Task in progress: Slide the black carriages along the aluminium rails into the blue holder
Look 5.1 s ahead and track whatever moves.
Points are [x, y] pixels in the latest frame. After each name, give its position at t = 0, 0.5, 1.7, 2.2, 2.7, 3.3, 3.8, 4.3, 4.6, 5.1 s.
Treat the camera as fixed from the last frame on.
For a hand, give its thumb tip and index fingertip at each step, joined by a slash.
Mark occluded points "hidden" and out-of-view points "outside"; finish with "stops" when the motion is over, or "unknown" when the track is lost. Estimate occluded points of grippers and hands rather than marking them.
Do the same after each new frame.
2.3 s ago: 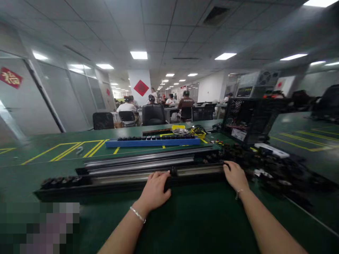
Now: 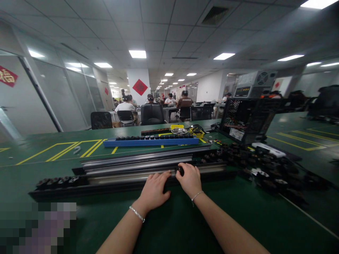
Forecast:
black carriage block: [180, 171] [185, 170] [193, 168] [200, 167] [201, 166] [207, 165] [209, 165] [213, 164] [217, 164] [221, 164]
right hand: [179, 171]/[178, 166] [184, 170]/[182, 166] [192, 170]/[190, 165] [200, 169]/[198, 165] [200, 168]/[199, 165] [207, 167]/[206, 163] [208, 167]/[208, 163] [212, 166]/[211, 162] [214, 166]/[214, 162] [218, 165]/[218, 162]

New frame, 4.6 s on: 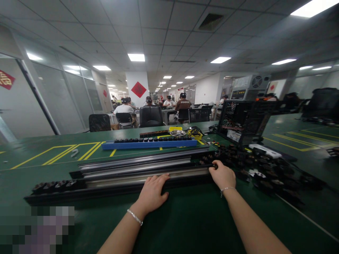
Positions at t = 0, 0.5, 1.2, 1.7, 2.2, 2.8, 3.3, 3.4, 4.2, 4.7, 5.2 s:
black carriage block: [215, 166] [219, 165] [226, 165] [232, 165] [234, 164] [241, 169] [242, 169] [238, 168] hidden hidden hidden
left hand: [166, 194]/[170, 178] [166, 194]/[170, 178] [165, 194]/[170, 178] [166, 193]/[170, 178] [166, 194]/[170, 178] [168, 193]/[170, 178] [169, 194]/[171, 178] [169, 194]/[171, 178] [106, 184]/[108, 174] [72, 183]/[77, 178] [74, 185]/[77, 180]
right hand: [213, 167]/[212, 164] [217, 167]/[217, 163] [224, 167]/[224, 162] [228, 166]/[227, 162] [231, 166]/[231, 161] [236, 168]/[236, 165] [238, 169]/[238, 166] [234, 167]/[234, 163] [207, 169]/[202, 166] stops

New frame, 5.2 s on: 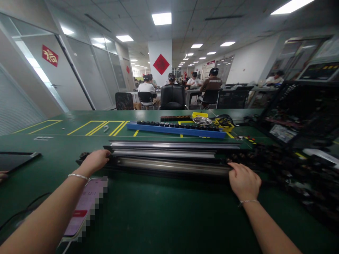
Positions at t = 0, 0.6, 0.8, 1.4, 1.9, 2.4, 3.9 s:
black carriage block: [110, 158] [122, 160] [124, 160] [142, 162] [146, 163] [154, 163] [160, 164]
left hand: [108, 158]/[109, 154] [118, 160]/[120, 156] [120, 160]/[122, 156] [139, 162]/[141, 158] [142, 163]/[144, 158] [150, 164]/[151, 158] [158, 166]/[157, 159]

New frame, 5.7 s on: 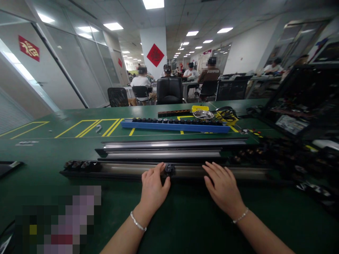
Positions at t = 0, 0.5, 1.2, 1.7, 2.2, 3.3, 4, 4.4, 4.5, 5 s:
black carriage block: [169, 170] [171, 170] [175, 169] [178, 170] [188, 170] [202, 170] [208, 170] [214, 170] [219, 171] [226, 171]
right hand: [207, 177]/[202, 167] [170, 174]/[172, 164] [174, 172]/[174, 164] [178, 171]/[177, 163] [187, 172]/[186, 164] [200, 170]/[199, 165] [205, 170]/[205, 165] [211, 170]/[211, 166] [215, 170]/[214, 166] [221, 170]/[221, 166]

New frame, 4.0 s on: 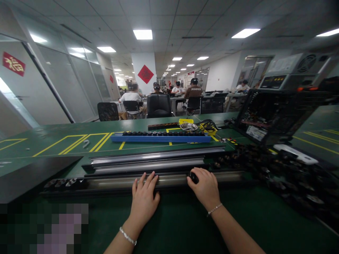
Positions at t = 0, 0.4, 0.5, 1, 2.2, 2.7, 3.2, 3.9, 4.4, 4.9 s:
black carriage block: [193, 177] [199, 176] [203, 177] [208, 176] [224, 175] [233, 174] [237, 174] [241, 174] [245, 174] [250, 174]
right hand: [191, 177]/[191, 173] [196, 177]/[196, 173] [199, 176]/[199, 173] [205, 176]/[204, 172] [221, 174]/[221, 171] [228, 174]/[229, 170] [231, 174]/[232, 170] [235, 173]/[236, 170] [239, 173]/[240, 169] [244, 173]/[246, 169]

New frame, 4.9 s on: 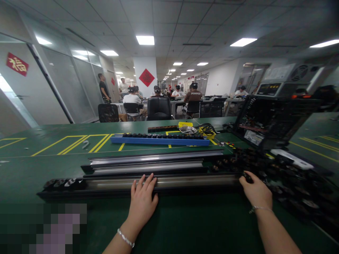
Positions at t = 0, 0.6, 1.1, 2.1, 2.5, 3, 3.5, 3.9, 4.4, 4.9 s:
black carriage block: [248, 178] [254, 178] [261, 181] hidden hidden hidden hidden hidden hidden hidden
black carriage block: [80, 184] [80, 184] [80, 184] [80, 184] [80, 184] [80, 183] [80, 182] [82, 182] [93, 181] [112, 184]
left hand: [152, 193]/[157, 179] [152, 193]/[156, 179] [152, 193]/[156, 179] [155, 191]/[156, 182] [144, 189]/[142, 175] unknown
right hand: [242, 176]/[244, 173] [248, 177]/[252, 174] [255, 179]/[257, 175] unknown

